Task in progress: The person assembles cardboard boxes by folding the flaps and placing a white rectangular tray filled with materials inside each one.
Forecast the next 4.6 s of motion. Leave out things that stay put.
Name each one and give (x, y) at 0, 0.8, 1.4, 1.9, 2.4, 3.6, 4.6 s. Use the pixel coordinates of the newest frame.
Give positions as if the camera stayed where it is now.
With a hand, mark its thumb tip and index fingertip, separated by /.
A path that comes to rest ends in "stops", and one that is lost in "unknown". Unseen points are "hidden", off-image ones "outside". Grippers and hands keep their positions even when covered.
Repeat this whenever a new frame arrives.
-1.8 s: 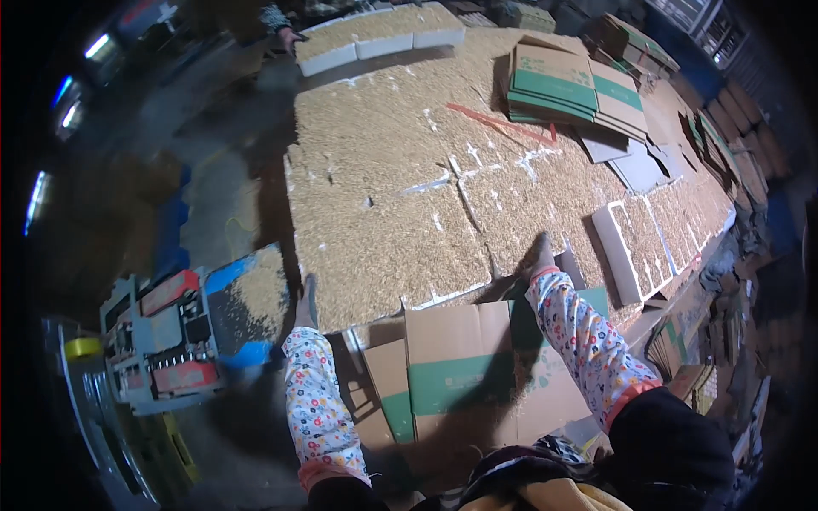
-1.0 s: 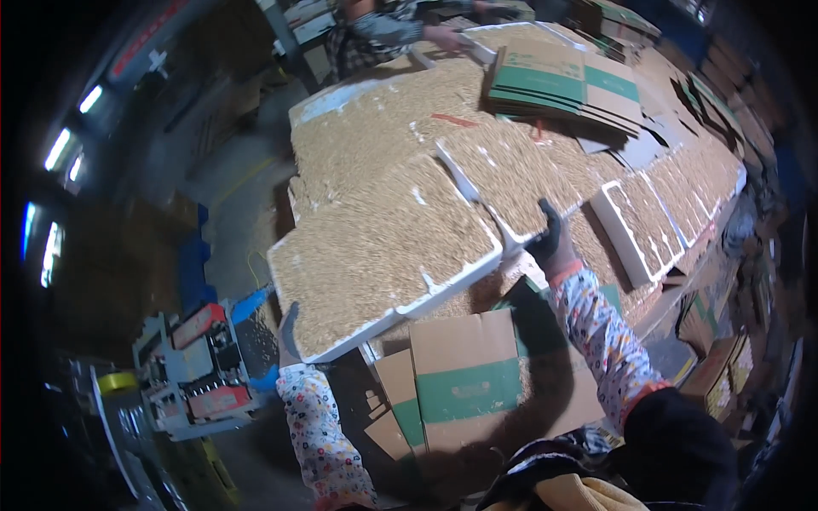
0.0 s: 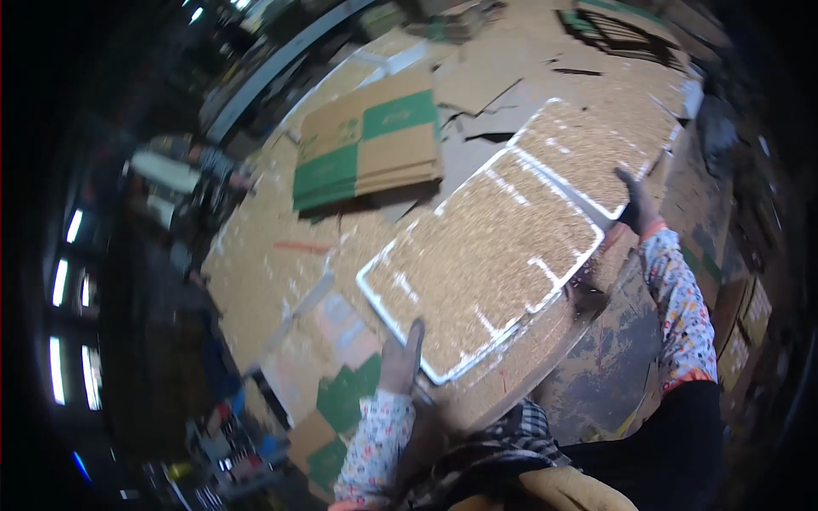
row of filled white foam trays: (518, 236) (533, 245) stops
thick stack of flat green-brown cartons: (367, 143) (367, 143) (367, 143) (381, 149) (380, 138) (381, 422) (446, 403)
loose pile of flat green-brown cartons: (339, 428) (340, 468) (466, 413) (466, 413) (466, 413) hidden hidden
left hand: (421, 330)/(408, 319) (294, 460)/(302, 449) (286, 392)/(286, 392) (333, 334)/(329, 316) (304, 392)/(300, 380) (301, 485)/(290, 476) (299, 448)/(287, 436)
right hand: (620, 171)/(613, 167) (347, 436)/(332, 402) (307, 378)/(323, 368) (354, 190)/(370, 176) (358, 157)/(360, 156) (374, 477)/(383, 439) (321, 323)/(324, 313)

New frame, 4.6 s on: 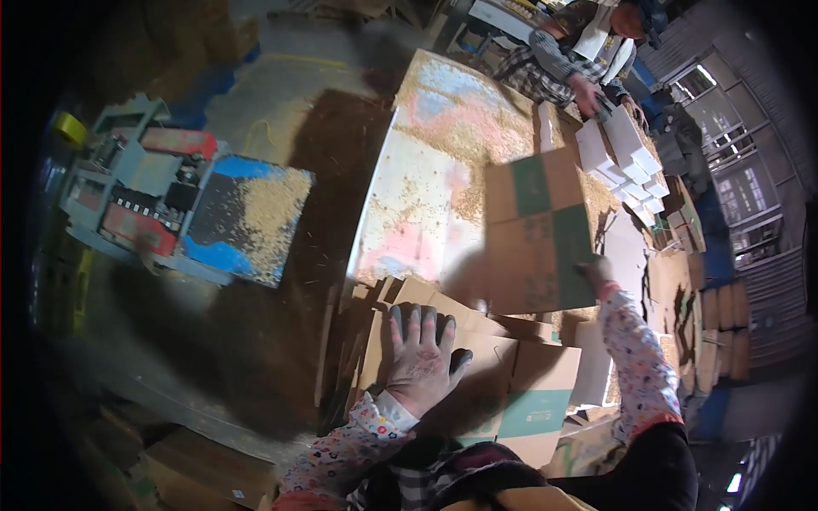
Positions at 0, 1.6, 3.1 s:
green-brown cardboard box: hidden (552, 402) (629, 399)
left hand: (464, 357)/(445, 321) (479, 455)/(482, 388) (611, 383)/(573, 344)
right hand: (569, 258)/(569, 254) (648, 441)/(677, 420) (668, 394)/(673, 366)

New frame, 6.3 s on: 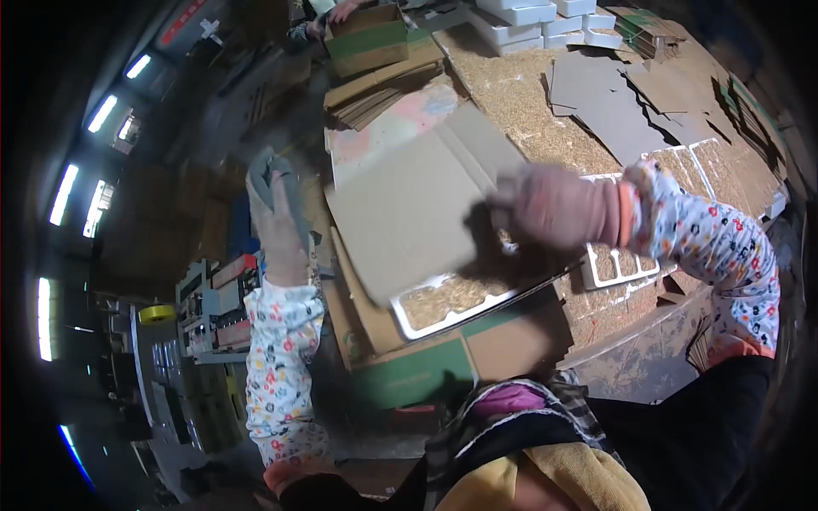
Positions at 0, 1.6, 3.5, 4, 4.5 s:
green-brown cardboard box: hidden hidden (430, 310) (436, 284) (434, 295)
grey cardboard liner sheet: (422, 204) (349, 234) stops
left hand: (294, 212)/(277, 181) (384, 289)/(380, 275) (371, 343)/(364, 314) (365, 291)/(384, 286) (348, 271)/(325, 239)
right hand: (512, 212)/(498, 214) (449, 222)/(463, 195) (486, 271)/(476, 224) (540, 235)/(532, 208) (512, 278)/(512, 230)

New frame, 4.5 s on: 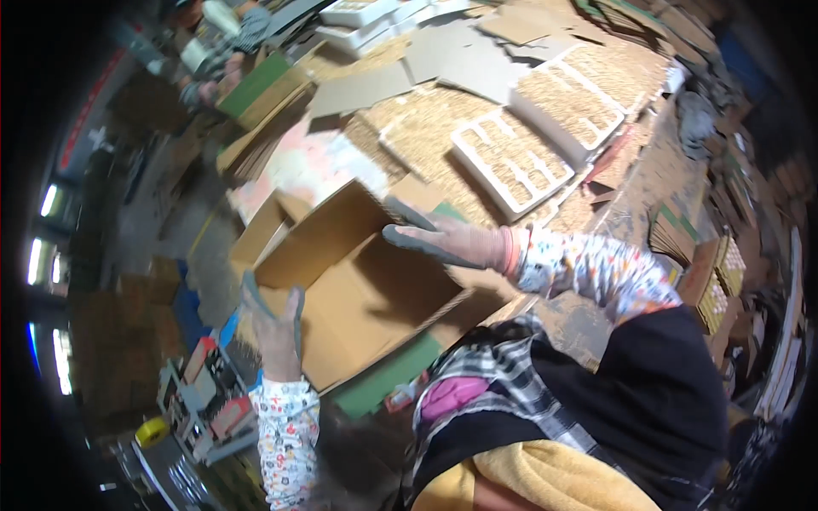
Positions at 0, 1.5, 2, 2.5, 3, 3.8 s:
green-brown cardboard box: (358, 287) (345, 265) (359, 291) (355, 285) (334, 355) (303, 216)
filled white foam tray: hidden (347, 256) (362, 290) (362, 290) hidden hidden
grey cardboard liner sheet: hidden hidden (486, 63) (316, 114) (339, 330) (231, 324)
left hand: (281, 301)/(252, 282) (270, 286)/(259, 271) (283, 298)/(269, 290) (284, 312)/(263, 302) (371, 354)/(369, 337) (255, 320)/(271, 311)
right hand: (413, 239)/(401, 202) (396, 242)/(397, 234) (491, 109)/(503, 76) (385, 130)/(380, 125) (387, 306)/(361, 283) (412, 172)/(409, 162)

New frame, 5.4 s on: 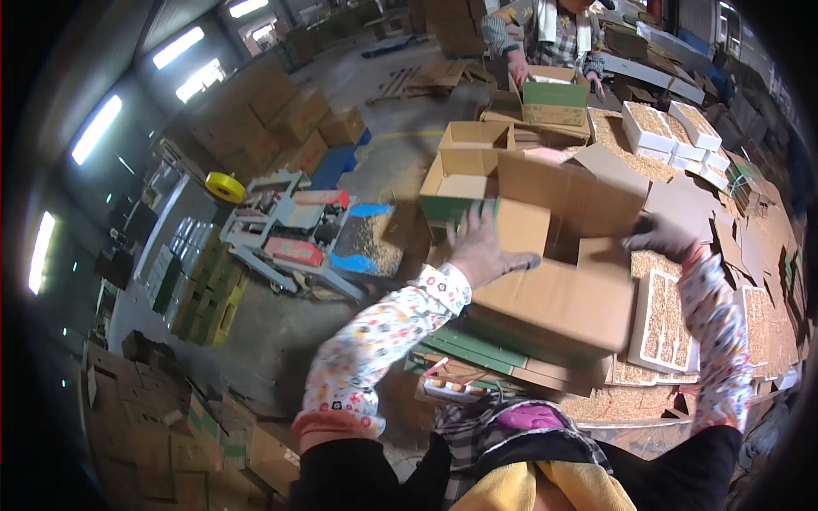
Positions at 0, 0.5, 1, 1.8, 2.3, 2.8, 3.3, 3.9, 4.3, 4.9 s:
green-brown cardboard box: (556, 262) (567, 250) (550, 236) (540, 268) (541, 271) (530, 278) (525, 274) (543, 291) (542, 297) (550, 284)
filled white foam tray: (667, 322) (667, 322) (667, 322) (675, 301) (642, 240) (551, 223) (551, 289) stops
grey cardboard liner sheet: hidden hidden (620, 205) (620, 205) (620, 205) (620, 205) (618, 219) (563, 229) (564, 239) (582, 205)
left hand: (538, 280)/(523, 242) (530, 253)/(528, 242) (502, 208)/(493, 174) (485, 228)/(481, 195) (479, 192)/(493, 193) (495, 202)/(501, 180) (498, 222)/(488, 194) (485, 249)/(475, 226) (497, 241)/(494, 226) (501, 242)/(488, 219)
right hand: (628, 236)/(625, 224) (646, 289)/(637, 260) (628, 250)/(634, 230) (679, 326)/(674, 333) (691, 295)/(688, 279) (608, 234)/(605, 218) (623, 223)/(628, 222) (583, 267)/(580, 240) (576, 239)/(579, 216) (615, 197)/(612, 191)

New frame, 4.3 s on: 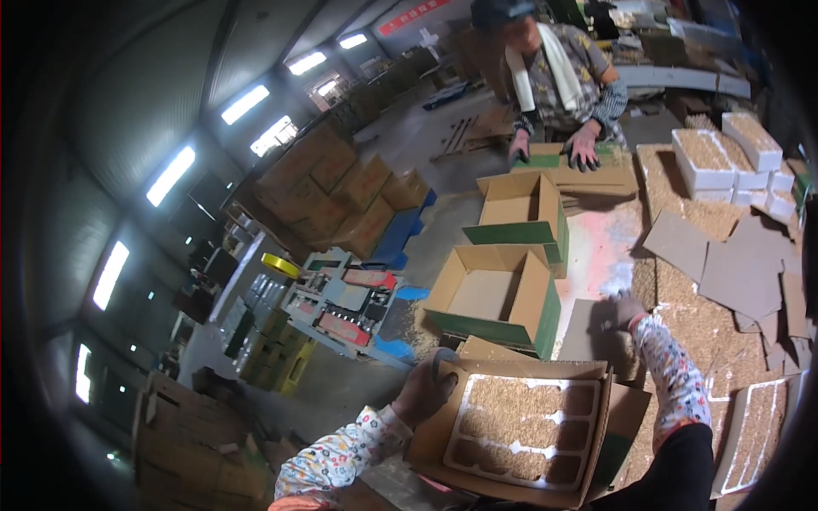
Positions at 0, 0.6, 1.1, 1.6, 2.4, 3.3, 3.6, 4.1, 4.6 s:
green-brown cardboard box: (511, 428) (509, 425) (416, 444) (463, 460) (499, 431) (443, 280) stops
green-brown cardboard box: hidden hidden hidden hidden hidden (497, 393) (489, 415) (451, 397) (473, 409)
grey cardboard liner sheet: (594, 332) (594, 312) (502, 447) (502, 423) (456, 276) stops
left hand: (455, 378)/(455, 361) (459, 380)/(449, 355) (477, 457)/(488, 413) (472, 414)/(496, 373) (462, 406)/(448, 391) (438, 325)/(444, 323) (463, 350)/(447, 335) (385, 352)/(391, 342) (465, 394)/(431, 326)
right hand: (605, 334)/(614, 302) (630, 305)/(628, 295) (500, 443)/(505, 391) (478, 457)/(503, 409) (569, 423)/(583, 405) (543, 305)/(559, 289) (604, 404)/(611, 399) (613, 401)/(626, 376) (564, 373)/(574, 348)

